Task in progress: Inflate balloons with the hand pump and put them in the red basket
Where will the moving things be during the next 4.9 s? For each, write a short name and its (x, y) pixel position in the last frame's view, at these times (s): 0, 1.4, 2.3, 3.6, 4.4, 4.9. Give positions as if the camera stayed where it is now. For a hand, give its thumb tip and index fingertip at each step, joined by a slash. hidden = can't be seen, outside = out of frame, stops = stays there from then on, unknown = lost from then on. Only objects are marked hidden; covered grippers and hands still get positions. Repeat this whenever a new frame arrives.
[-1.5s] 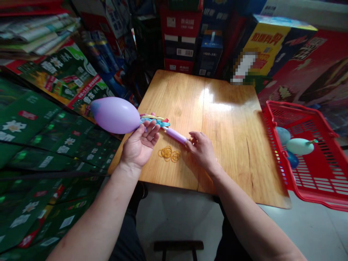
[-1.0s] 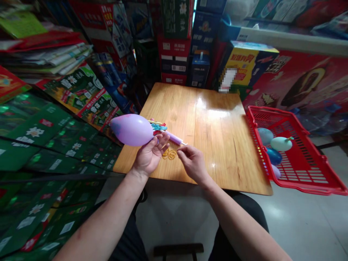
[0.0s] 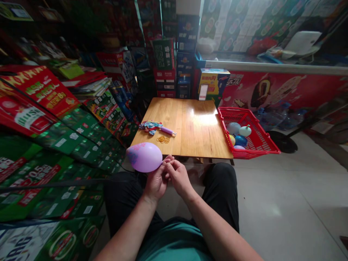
purple inflated balloon: (145, 157) (149, 168) (150, 171) (160, 168) (160, 170) (159, 172)
left hand: (166, 162)/(168, 160) (163, 174)/(161, 165) (155, 164)/(155, 163) (157, 151)/(158, 152) (158, 153)/(155, 151) (157, 156)/(158, 156)
right hand: (165, 163)/(166, 169) (162, 169)/(163, 174) (155, 161)/(157, 166) (162, 148)/(163, 151) (158, 155)/(160, 154) (160, 158)/(162, 160)

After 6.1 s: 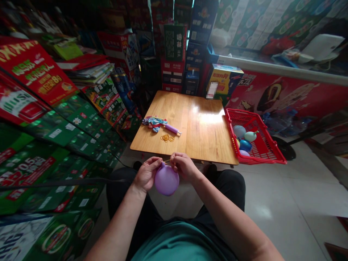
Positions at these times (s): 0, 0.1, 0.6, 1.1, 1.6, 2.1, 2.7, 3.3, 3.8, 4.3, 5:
purple inflated balloon: (166, 180) (166, 180) (166, 180) (165, 183) (164, 185) (162, 189) (164, 188) (178, 161) (206, 154) (231, 146) (237, 130)
left hand: (162, 160)/(160, 159) (162, 159)/(160, 158) (169, 162)/(169, 159) (170, 165)/(170, 163) (170, 165)/(169, 164) (168, 167)/(171, 166) (170, 165)/(168, 163) (183, 155)/(181, 154) (226, 149)/(220, 145) (252, 139)/(248, 133) (253, 125)/(252, 117)
right hand: (172, 162)/(173, 162) (171, 163)/(173, 164) (170, 162)/(170, 164) (169, 164)/(170, 165) (167, 163)/(169, 166) (167, 164)/(165, 167) (169, 168)/(169, 168) (203, 155)/(203, 157) (240, 152)/(238, 153) (261, 148)/(260, 149) (256, 136)/(256, 136)

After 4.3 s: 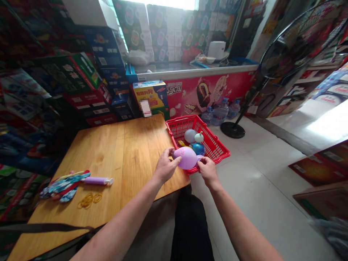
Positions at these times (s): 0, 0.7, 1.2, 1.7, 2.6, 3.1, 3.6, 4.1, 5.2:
purple inflated balloon: (185, 158) (186, 137) (182, 141) stops
left hand: (180, 158)/(176, 150) (184, 135)/(181, 126) (172, 142)/(169, 136) (130, 199)/(129, 190) outside outside outside outside outside
right hand: (196, 159)/(198, 160) (194, 143)/(196, 142) (193, 148)/(191, 147) (177, 188)/(173, 188) (165, 221)/(164, 221) (170, 218)/(168, 218) (167, 215)/(167, 217) (155, 218)/(157, 219) (167, 213)/(169, 214)

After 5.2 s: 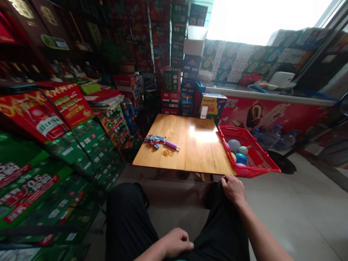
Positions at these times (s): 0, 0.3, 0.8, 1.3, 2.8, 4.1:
left hand: (195, 253)/(187, 257) outside (199, 252)/(187, 251) unknown
right hand: (224, 178)/(223, 181) (225, 178)/(225, 181) (225, 179)/(226, 181) (226, 179)/(226, 181) (181, 144)/(180, 144) (179, 138)/(179, 139)

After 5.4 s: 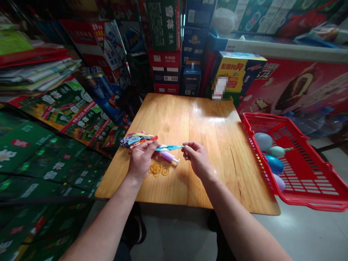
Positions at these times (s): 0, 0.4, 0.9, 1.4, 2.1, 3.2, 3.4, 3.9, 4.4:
teal patterned balloon: (171, 147) (171, 146) (169, 148) (168, 147) (168, 149) (168, 147) (169, 148) (167, 149) (149, 145)
left hand: (158, 142)/(160, 146) (163, 145)/(159, 143) (159, 143)/(155, 142) (155, 142)/(152, 142) (156, 141)/(153, 143) (155, 141)/(152, 143) (163, 144)/(159, 144) (171, 148)/(170, 151) (152, 138)/(149, 133)
right hand: (183, 145)/(184, 146) (182, 148)/(184, 146) (180, 151)/(182, 150) (182, 149)/(183, 147) (180, 150)/(183, 149) (182, 147)/(185, 148) (178, 149)/(181, 149) (172, 154)/(174, 156) (170, 159)/(169, 156)

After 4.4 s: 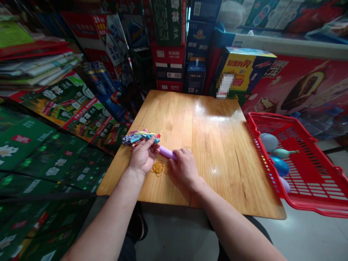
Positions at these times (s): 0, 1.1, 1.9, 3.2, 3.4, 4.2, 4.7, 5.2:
purple hand pump: (167, 153) (186, 151) stops
teal patterned balloon: (152, 144) (160, 140) stops
left hand: (155, 137)/(152, 132) (168, 140)/(164, 140) (170, 141)/(166, 142) (171, 145)/(168, 144) (171, 145)/(167, 144) (171, 148)/(170, 145) (170, 146)/(170, 145) (171, 144)/(170, 148)
right hand: (173, 159)/(172, 156) (193, 156)/(191, 155) (189, 155)/(186, 157) (189, 156)/(187, 152) (189, 156)/(188, 152) (190, 156)/(188, 152) (190, 157)/(188, 151) (191, 154)/(188, 151)

